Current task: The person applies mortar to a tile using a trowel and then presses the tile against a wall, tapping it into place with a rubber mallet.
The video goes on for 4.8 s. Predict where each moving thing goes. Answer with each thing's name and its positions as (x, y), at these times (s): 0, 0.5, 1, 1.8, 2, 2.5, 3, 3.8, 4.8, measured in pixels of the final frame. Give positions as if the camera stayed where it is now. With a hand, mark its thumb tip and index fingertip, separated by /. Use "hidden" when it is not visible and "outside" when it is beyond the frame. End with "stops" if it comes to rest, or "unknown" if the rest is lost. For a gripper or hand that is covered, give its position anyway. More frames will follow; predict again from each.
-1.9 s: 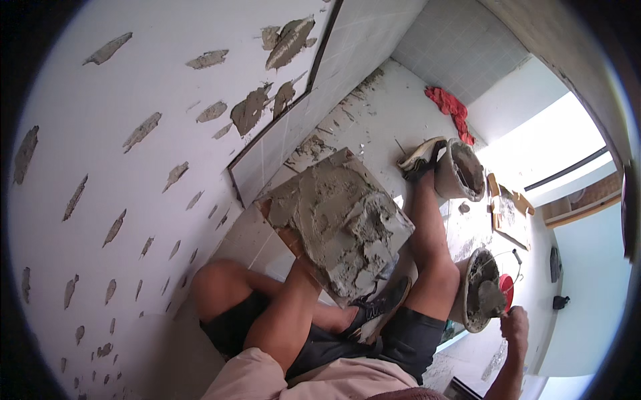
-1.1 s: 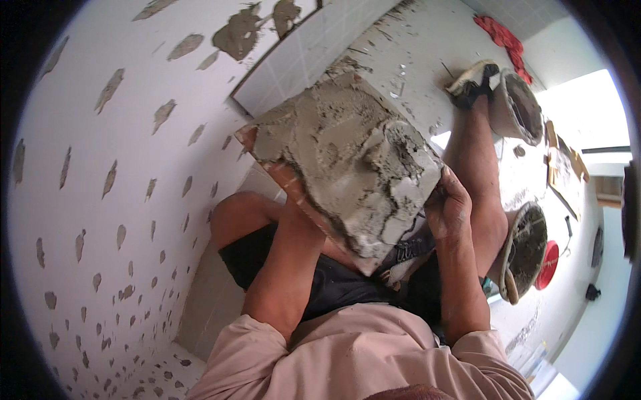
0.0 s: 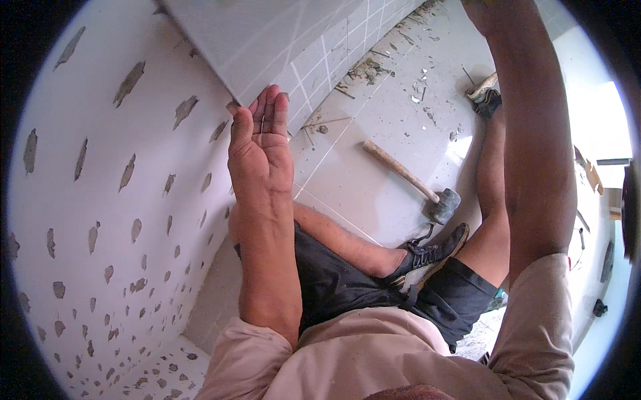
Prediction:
gray grid-patterned tile: (255, 35) (244, 19) (257, 15) (252, 17) (252, 19) (263, 1) (248, 1) stops
rubber mallet: (419, 187) (419, 187) (419, 187) (419, 187) (419, 187) (419, 187) (419, 187) (433, 163) (445, 91)
left hand: (233, 105)/(258, 96) (235, 94)/(263, 90) (234, 89)/(265, 91) (244, 85)/(260, 97) (243, 84)/(259, 100) (253, 92)/(264, 103) (254, 105)/(252, 110) (228, 94)/(225, 103) (211, 58)/(222, 91)

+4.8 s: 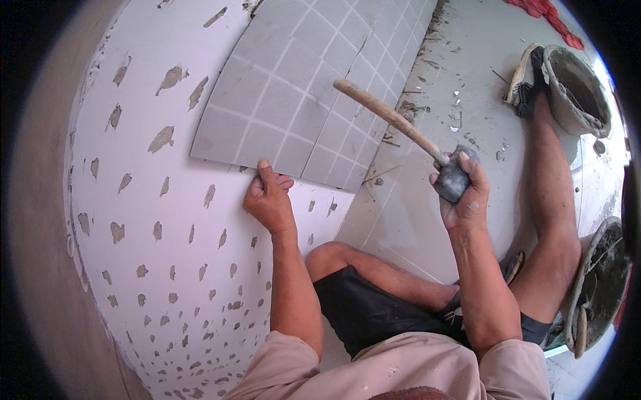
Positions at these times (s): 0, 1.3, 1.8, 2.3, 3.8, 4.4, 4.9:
rubber mallet: (419, 138) (417, 120) (391, 99) (385, 93) (395, 127) (394, 90) (415, 86)
left hand: (261, 161)/(280, 176) (260, 160)/(281, 174) (264, 159)/(284, 173) (260, 162)/(279, 176) (299, 178)/(304, 188) (304, 173)/(310, 182) (300, 174)/(306, 187)
right hand: (461, 156)/(456, 153) (463, 146)/(471, 118) (437, 109)/(444, 86) (426, 100)/(434, 65) (426, 144)/(442, 110) (433, 99)/(440, 67) (455, 88)/(462, 65)

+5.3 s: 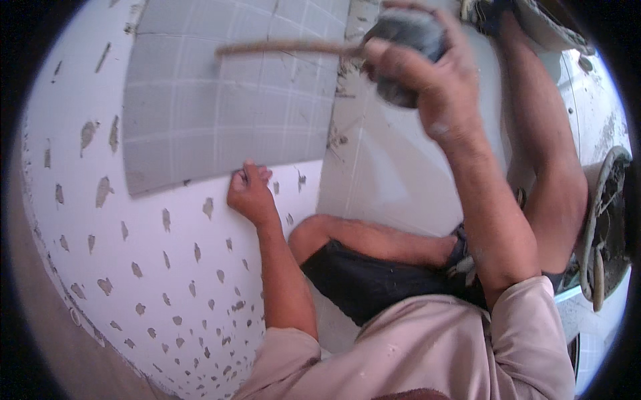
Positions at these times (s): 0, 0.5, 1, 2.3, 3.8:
rubber mallet: (346, 49) (469, 106) (494, 125) (473, 160) (473, 160)
left hand: (251, 160)/(261, 172) (346, 166)/(348, 178) (399, 157)/(394, 163) (398, 143)/(389, 147) (389, 158)/(377, 162)
right hand: (375, 49)/(387, 13) (461, 159)/(446, 136) (467, 167)/(465, 154) unknown

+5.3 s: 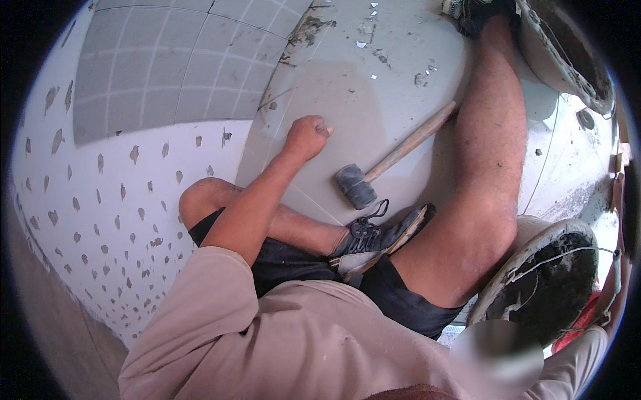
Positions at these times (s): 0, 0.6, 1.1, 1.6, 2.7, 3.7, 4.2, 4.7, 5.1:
left hand: (331, 131)/(318, 133) (333, 131)/(319, 134) (331, 132)/(317, 135) (335, 129)/(321, 132) (416, 76)/(403, 85) (303, 96)/(311, 99) (303, 128)/(308, 132) (266, 84)/(281, 83) (255, 85)/(276, 87)
right hand: (613, 176)/(615, 173) (615, 177)/(615, 176) (613, 180)/(612, 179) (615, 194)/(611, 190) (609, 125)/(610, 120) (378, 32)/(383, 32) (344, 107)/(352, 102) (292, 70)/(300, 61) (298, 71)/(300, 62)

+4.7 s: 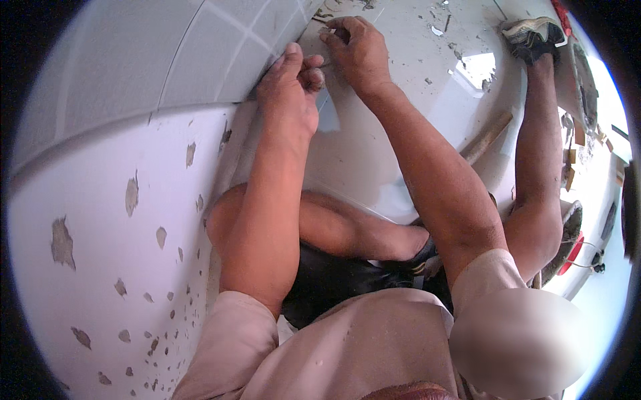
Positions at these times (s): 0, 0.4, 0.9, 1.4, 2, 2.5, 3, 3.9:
left hand: (292, 48)/(303, 51) (279, 47)/(297, 55) (289, 52)/(297, 65) (285, 48)/(292, 63) (303, 64)/(301, 71) (431, 240)/(413, 224) (420, 210)/(402, 207) (340, 130)/(343, 137)
right hand: (325, 34)/(333, 24) (339, 38)/(341, 26) (402, 36)/(403, 29) (422, 21)/(422, 15) (439, 80)/(442, 74) (554, 198)/(555, 180) (551, 204)/(556, 190) (540, 256)/(545, 257)

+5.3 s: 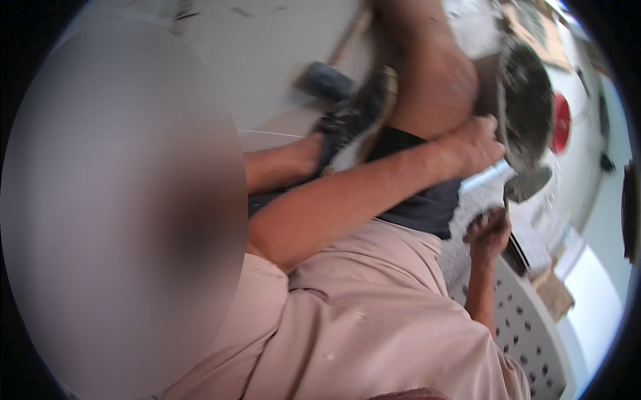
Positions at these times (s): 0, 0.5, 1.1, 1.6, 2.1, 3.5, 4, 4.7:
wooden-handled trowel: (513, 196) (514, 140) (399, 40) (316, 25) (204, 38) (195, 64) stops
left hand: (495, 150)/(490, 131) (211, 35)/(187, 23) (218, 61)/(197, 47) (221, 40)/(199, 31) (209, 56)/(240, 56) (224, 55)/(224, 70) (231, 60)/(227, 72) (234, 62)/(224, 74)
right hand: (506, 213)/(493, 212) (505, 168)/(486, 154) (417, 79)/(401, 82) (342, 69)/(344, 57) (217, 38)/(234, 39) (232, 27)/(232, 25) (181, 20)/(187, 17) (185, 27)/(185, 24)

